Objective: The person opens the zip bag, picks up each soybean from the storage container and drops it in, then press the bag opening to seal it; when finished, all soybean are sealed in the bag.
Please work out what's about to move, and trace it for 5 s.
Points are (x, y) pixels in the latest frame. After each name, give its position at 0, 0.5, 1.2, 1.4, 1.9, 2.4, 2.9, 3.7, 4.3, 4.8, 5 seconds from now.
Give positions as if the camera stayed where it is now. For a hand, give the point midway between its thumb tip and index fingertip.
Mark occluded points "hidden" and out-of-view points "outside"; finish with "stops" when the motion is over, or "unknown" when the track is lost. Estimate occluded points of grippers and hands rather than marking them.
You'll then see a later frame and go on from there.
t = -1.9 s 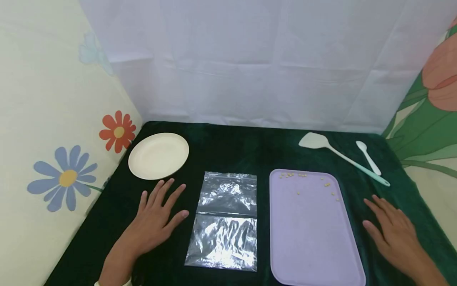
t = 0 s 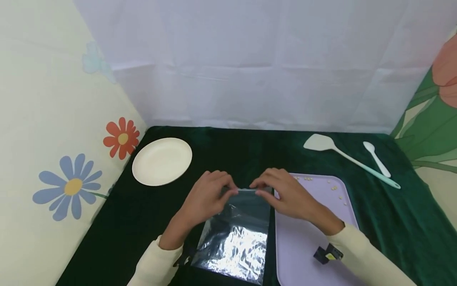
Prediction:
clear plastic zip bag: (236, 233) (237, 233) (237, 235) (238, 235) (239, 235) (240, 233) (237, 230) (223, 235) (235, 236) stops
left hand: (221, 191) (227, 192) (227, 194) (229, 193) (229, 193) (228, 189) (226, 181) (222, 178) (212, 202) (212, 205) (214, 206)
right hand: (239, 189) (236, 191) (234, 194) (235, 193) (234, 190) (235, 191) (233, 201) (232, 232) (238, 210) (248, 206) (275, 189)

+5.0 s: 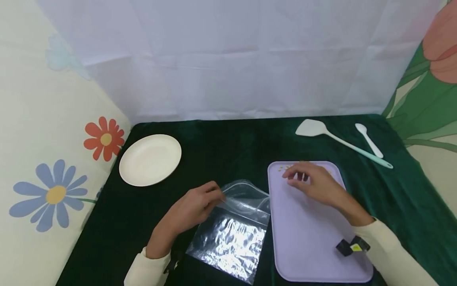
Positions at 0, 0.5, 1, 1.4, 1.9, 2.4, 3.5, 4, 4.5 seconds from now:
soybean: (298, 185) (297, 184) (277, 181) (249, 192) (236, 196) stops
soybean: (339, 189) (339, 189) (339, 189) (339, 189) (339, 189) (339, 188) (267, 179) (251, 187) (239, 196)
right hand: (269, 181) (282, 182) (263, 180) (240, 181) (300, 164) (323, 185) (258, 181) (242, 186) (261, 176)

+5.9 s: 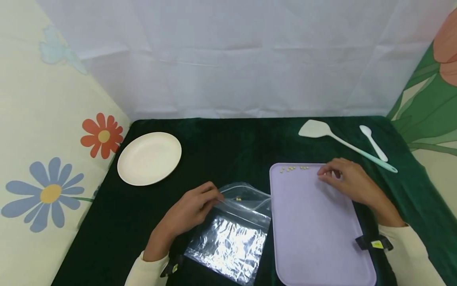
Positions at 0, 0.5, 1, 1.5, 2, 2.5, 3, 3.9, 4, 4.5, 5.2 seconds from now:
soybean: (318, 176) (290, 174) (255, 190) (243, 199) stops
soybean: (332, 175) (332, 175) (332, 175) (332, 175) (332, 175) (332, 175) (331, 175) (329, 176) (329, 176) (314, 170) (264, 190)
right hand: (304, 176) (276, 175) (244, 190) (266, 174) (319, 170) (317, 173) (316, 173) (313, 174) (313, 174) (301, 171) (252, 189)

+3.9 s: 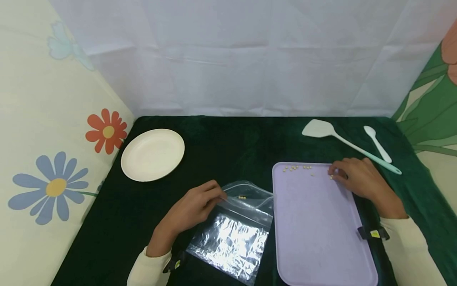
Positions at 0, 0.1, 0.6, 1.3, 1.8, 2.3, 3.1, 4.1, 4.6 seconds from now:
soybean: (331, 176) (332, 176) (317, 169) (266, 189) (246, 198) (246, 198) (246, 198) hidden hidden
soybean: (332, 177) (332, 177) (332, 177) (332, 177) (331, 178) (331, 178) (291, 176) (246, 199) (246, 199)
right hand: (316, 174) (316, 174) (303, 171) (254, 188) (276, 174) (316, 174) (279, 176) (261, 182) (306, 161)

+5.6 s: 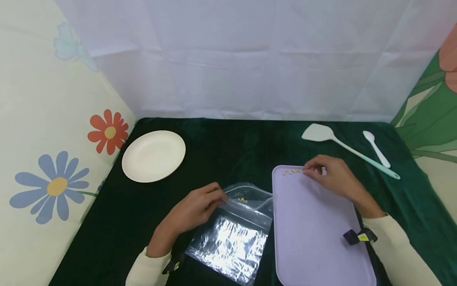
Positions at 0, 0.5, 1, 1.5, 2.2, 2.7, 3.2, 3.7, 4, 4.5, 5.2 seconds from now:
soybean: (303, 171) (258, 193) hidden hidden hidden hidden hidden hidden hidden hidden hidden
soybean: (310, 171) (310, 171) (310, 171) (310, 171) (289, 174) (256, 199) (251, 203) (251, 203) hidden hidden hidden
soybean: hidden hidden hidden (307, 172) hidden hidden hidden (306, 171) (307, 172) (267, 187) hidden
right hand: (289, 171) (246, 191) (269, 174) (296, 170) (276, 174) (249, 189) (285, 167) (291, 171) (291, 171) (255, 184) (275, 170)

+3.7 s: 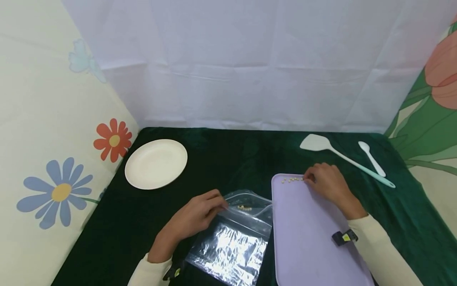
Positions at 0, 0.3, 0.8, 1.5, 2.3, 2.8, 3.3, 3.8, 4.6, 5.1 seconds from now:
soybean: (304, 179) (305, 179) (267, 192) hidden hidden hidden hidden hidden hidden hidden
soybean: (301, 180) (301, 180) hidden hidden (301, 179) (267, 190) hidden hidden hidden hidden
soybean: (298, 180) (298, 180) (298, 180) (298, 180) (298, 180) (298, 180) (298, 180) (298, 180) (296, 179) (264, 194)
right hand: (290, 179) (289, 179) (254, 190) (273, 176) (285, 178) (255, 189) (250, 189) (280, 173) (280, 177) (251, 193)

